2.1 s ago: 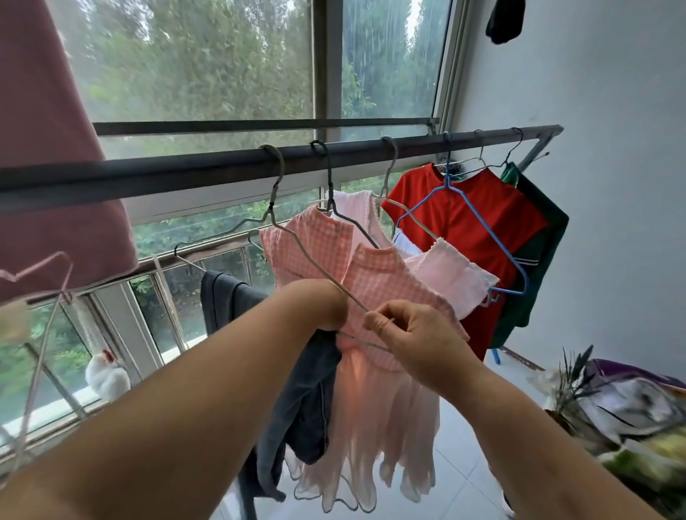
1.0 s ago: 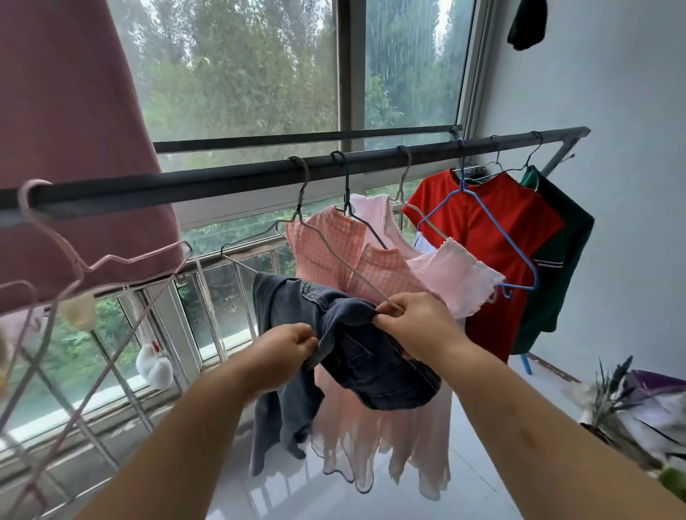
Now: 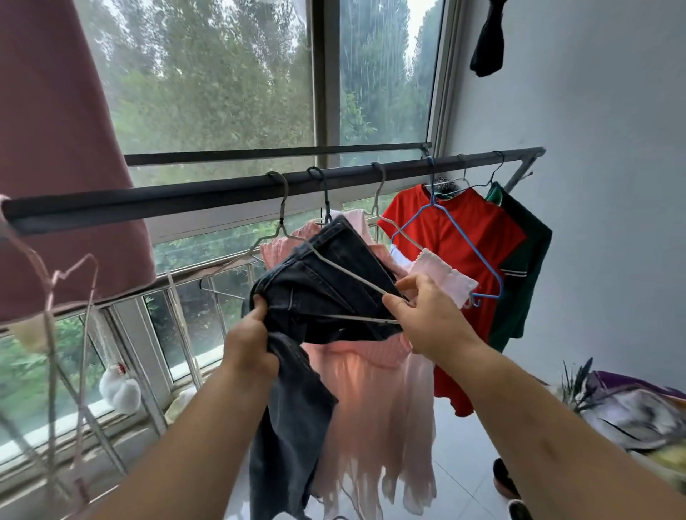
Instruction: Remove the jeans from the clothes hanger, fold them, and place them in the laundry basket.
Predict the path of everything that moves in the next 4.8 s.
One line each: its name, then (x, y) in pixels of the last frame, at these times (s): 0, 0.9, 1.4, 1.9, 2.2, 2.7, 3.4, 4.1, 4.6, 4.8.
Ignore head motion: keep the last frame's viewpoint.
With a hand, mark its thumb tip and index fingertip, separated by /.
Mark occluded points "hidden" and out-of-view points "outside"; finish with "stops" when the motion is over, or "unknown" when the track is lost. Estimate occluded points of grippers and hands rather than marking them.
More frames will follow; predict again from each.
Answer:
dark blue jeans: (295, 343) (295, 416) (388, 452) (485, 417) (543, 426) (548, 377) (530, 331) (585, 293) (631, 308) (638, 318)
gray wire hanger: (300, 270) (312, 269) (313, 258) stops
left hand: (265, 290)/(284, 295) (254, 380)/(287, 383) (361, 391)/(383, 405) (464, 349)/(483, 358) (524, 355)/(541, 344) (550, 268)/(567, 259) (457, 156)/(467, 155) (467, 125)/(466, 112) (469, 120)/(479, 124) (516, 118)/(527, 149)
right hand: (384, 292)/(395, 282) (406, 309)/(405, 313) (469, 439)/(461, 436) (541, 394)/(544, 377) (612, 389)/(587, 388) (650, 309)/(641, 305) outside outside outside outside

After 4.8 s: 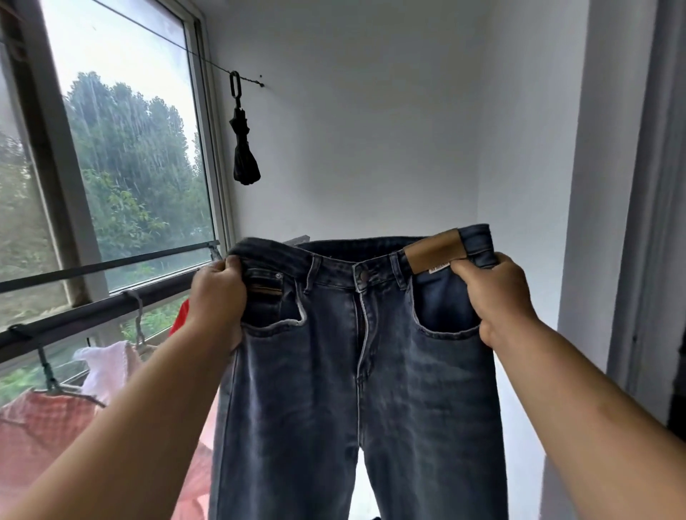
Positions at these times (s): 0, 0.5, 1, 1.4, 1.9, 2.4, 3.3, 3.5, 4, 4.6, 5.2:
dark blue jeans: (359, 381) (379, 373) (383, 391) (371, 380) (355, 386) (356, 392) outside outside outside outside outside
left hand: (237, 249)/(254, 271) (344, 230)/(353, 256) (355, 229)/(367, 243) (324, 241)/(338, 241) (289, 254)/(302, 240) (287, 275)/(294, 271) (343, 454)/(352, 467) (354, 503)/(363, 519) outside outside outside
right hand: (454, 258)/(460, 264) (389, 239)/(395, 254) (346, 270)/(336, 234) (385, 272)/(428, 248) (378, 298)/(378, 287) (365, 283)/(371, 279) (426, 403)/(435, 403) (436, 448)/(447, 458) outside outside outside

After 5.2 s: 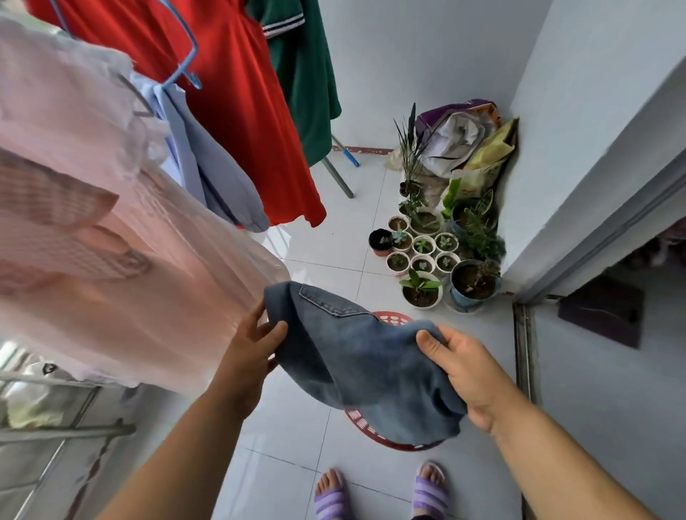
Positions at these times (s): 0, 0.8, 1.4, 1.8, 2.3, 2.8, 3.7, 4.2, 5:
dark blue jeans: (364, 362) (372, 363) (382, 395) (381, 374) (378, 409) (382, 422) (399, 399) (390, 432) (386, 390)
left hand: (287, 321)/(279, 299) (299, 361)/(294, 361) (295, 356)/(296, 361) (296, 349)/(296, 348) (297, 400)/(286, 376) (301, 405)/(297, 394) (304, 370)/(302, 343) (324, 415)/(320, 401) (312, 363)/(313, 347)
right hand: (416, 331)/(402, 331) (433, 338)/(422, 339) (467, 372)/(448, 372) (457, 364)/(440, 360) (461, 401)/(457, 402) (461, 424)/(479, 399) (490, 388)/(503, 366) (455, 451)/(460, 439) (448, 403)/(466, 370)

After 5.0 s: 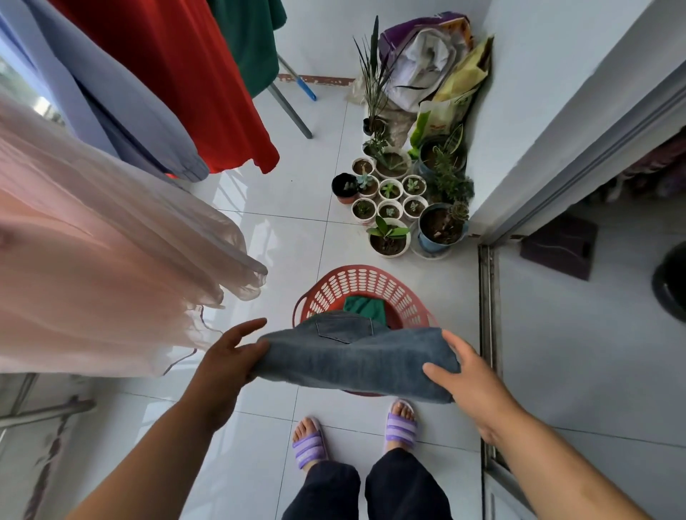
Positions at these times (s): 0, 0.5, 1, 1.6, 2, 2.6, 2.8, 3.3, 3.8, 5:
dark blue jeans: (356, 357) (359, 397) (360, 375) (359, 405) (366, 362) (376, 308) (378, 332) (372, 383) (368, 388) (370, 378)
left hand: (270, 338)/(270, 318) (279, 391)/(288, 388) (272, 366)/(277, 349) (282, 437)/(299, 414) (302, 357)/(305, 348) (319, 323)/(316, 315) (325, 351)/(328, 346) (319, 401)/(324, 405) (311, 413)/(324, 408) (319, 391)/(324, 385)
right hand: (421, 364)/(439, 327) (432, 405)/(426, 394) (424, 378)/(423, 362) (413, 458)/(417, 417) (425, 364)/(422, 353) (434, 320)/(425, 303) (433, 351)/(422, 335) (422, 427)/(417, 420) (408, 429)/(396, 411) (418, 411)/(404, 409)

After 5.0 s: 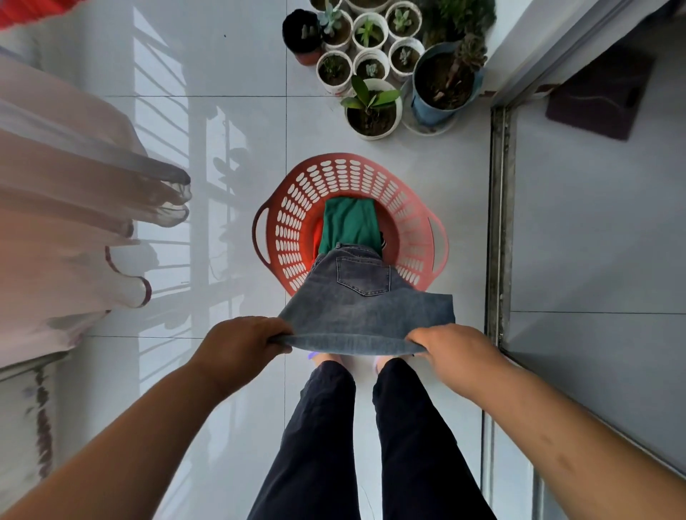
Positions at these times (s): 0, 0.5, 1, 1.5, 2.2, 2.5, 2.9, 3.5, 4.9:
dark blue jeans: (359, 311) (347, 227) (355, 239) (354, 268) (347, 245) stops
left hand: (290, 341)/(298, 330) (265, 228)/(265, 210) (293, 281)/(293, 271) (307, 306)/(306, 293) (307, 215)/(305, 215) (305, 208)/(307, 209) (324, 251)/(322, 217) (318, 233)/(317, 213) (315, 248)/(306, 245)
right hand: (427, 345)/(408, 342) (430, 223)/(403, 199) (421, 269)/(394, 246) (409, 300)/(386, 288) (397, 217)/(390, 203) (392, 210)/(385, 197) (382, 226)/(364, 203) (379, 216)/(374, 194) (387, 248)/(382, 256)

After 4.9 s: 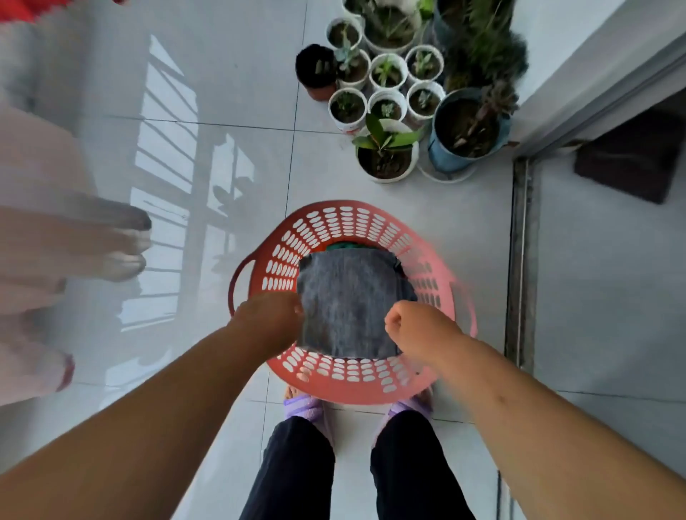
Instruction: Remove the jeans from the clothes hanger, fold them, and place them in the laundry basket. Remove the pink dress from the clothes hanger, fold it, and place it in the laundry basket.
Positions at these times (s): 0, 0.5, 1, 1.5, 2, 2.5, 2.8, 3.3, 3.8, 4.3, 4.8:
left hand: (306, 315)/(296, 307) (219, 319)/(207, 313) unknown
right hand: (399, 322)/(392, 329) (453, 333)/(442, 338) unknown

